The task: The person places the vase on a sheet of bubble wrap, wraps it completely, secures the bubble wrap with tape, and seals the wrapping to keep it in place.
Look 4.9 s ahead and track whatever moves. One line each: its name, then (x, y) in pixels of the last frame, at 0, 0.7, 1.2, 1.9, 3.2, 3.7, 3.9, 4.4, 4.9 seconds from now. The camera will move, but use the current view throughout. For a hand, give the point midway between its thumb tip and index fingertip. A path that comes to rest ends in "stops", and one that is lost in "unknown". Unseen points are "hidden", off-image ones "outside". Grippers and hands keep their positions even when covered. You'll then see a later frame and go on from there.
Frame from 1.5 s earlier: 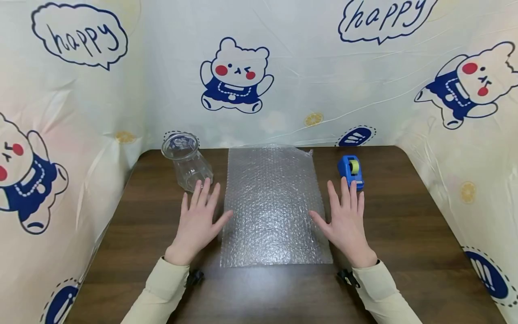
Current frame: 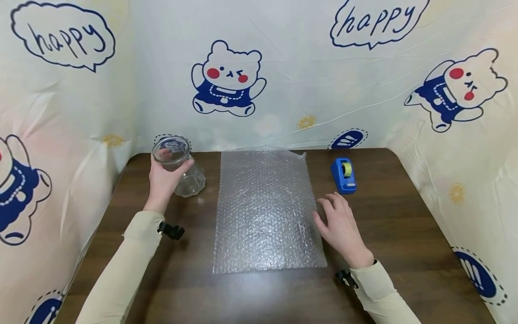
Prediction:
clear glass vase: (180, 167) (182, 166) (201, 169) (245, 190) (276, 209) (279, 215) (282, 217) (278, 224) (271, 226)
left hand: (170, 154) (174, 154) (194, 157) (235, 179) (268, 202) (258, 209) (250, 211) (244, 217) (242, 226)
right hand: (311, 208) (310, 210) (312, 209) (302, 209) (283, 221) (287, 223) (290, 224) (286, 226) (279, 227)

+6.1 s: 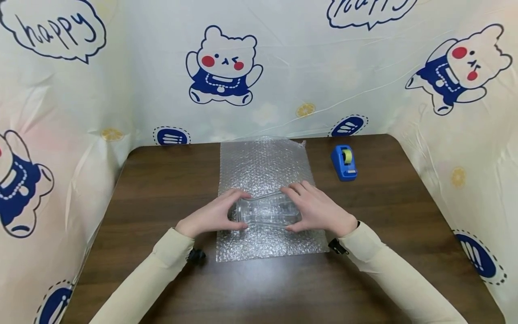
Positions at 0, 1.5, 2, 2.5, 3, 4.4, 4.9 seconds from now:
left hand: (242, 212) (243, 215) (244, 213) (244, 211) (249, 210) (252, 213) (253, 210)
right hand: (276, 210) (285, 205) (279, 221) (279, 243) (276, 239) (287, 208) (281, 221)

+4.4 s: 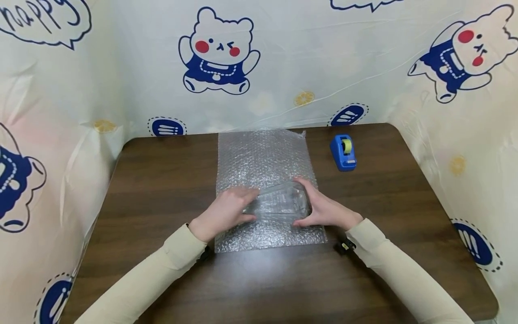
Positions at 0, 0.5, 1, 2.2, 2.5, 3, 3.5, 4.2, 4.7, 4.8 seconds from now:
right hand: (286, 200) (280, 214) (274, 237) (272, 220) (270, 218) (275, 211) (281, 208) (277, 206) (287, 204) (287, 204)

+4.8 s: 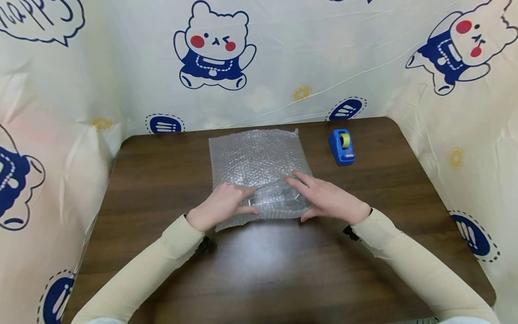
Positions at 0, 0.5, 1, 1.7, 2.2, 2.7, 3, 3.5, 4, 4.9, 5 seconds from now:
clear glass vase: (271, 198) (272, 197) (273, 199) (272, 202) (271, 202) (270, 201) (270, 201) (269, 200) (271, 209) (270, 200) (269, 199)
left hand: (251, 202) (250, 199) (251, 202) (252, 203) (249, 204) (249, 204) (249, 204) (250, 203) (250, 213) (243, 206) (243, 207)
right hand: (285, 200) (283, 197) (284, 199) (279, 205) (279, 203) (279, 201) (278, 201) (275, 201) (277, 209) (273, 196) (272, 195)

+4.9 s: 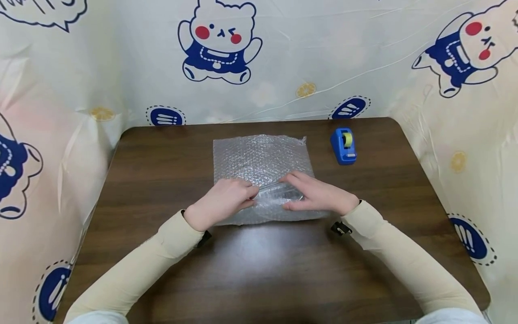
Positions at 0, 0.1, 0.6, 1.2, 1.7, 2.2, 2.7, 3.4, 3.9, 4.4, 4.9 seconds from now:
left hand: (244, 203) (244, 204) (243, 198) (247, 197) (246, 200) (243, 181) (244, 206) (243, 208) (244, 209) (252, 192) (252, 200)
right hand: (274, 194) (274, 193) (274, 188) (273, 185) (273, 180) (274, 179) (273, 186) (267, 212) (269, 203) (269, 205) (266, 201)

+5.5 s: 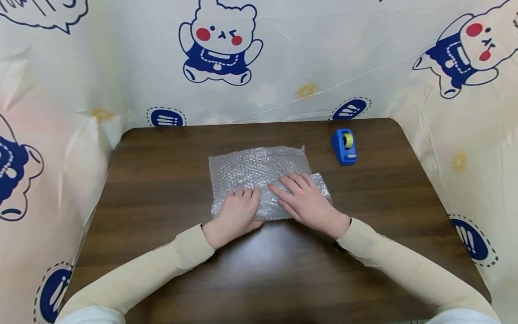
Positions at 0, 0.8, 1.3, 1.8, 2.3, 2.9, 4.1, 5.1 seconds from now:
bubble wrap sheet: (265, 187) (264, 194) (265, 198) (266, 200) (271, 199) (268, 196) (266, 198) (267, 201)
left hand: (253, 207) (254, 217) (255, 218) (256, 219) (252, 215) (247, 212) (249, 202) (248, 210)
right hand: (266, 195) (272, 190) (272, 196) (263, 211) (263, 208) (261, 199) (266, 200) (266, 202)

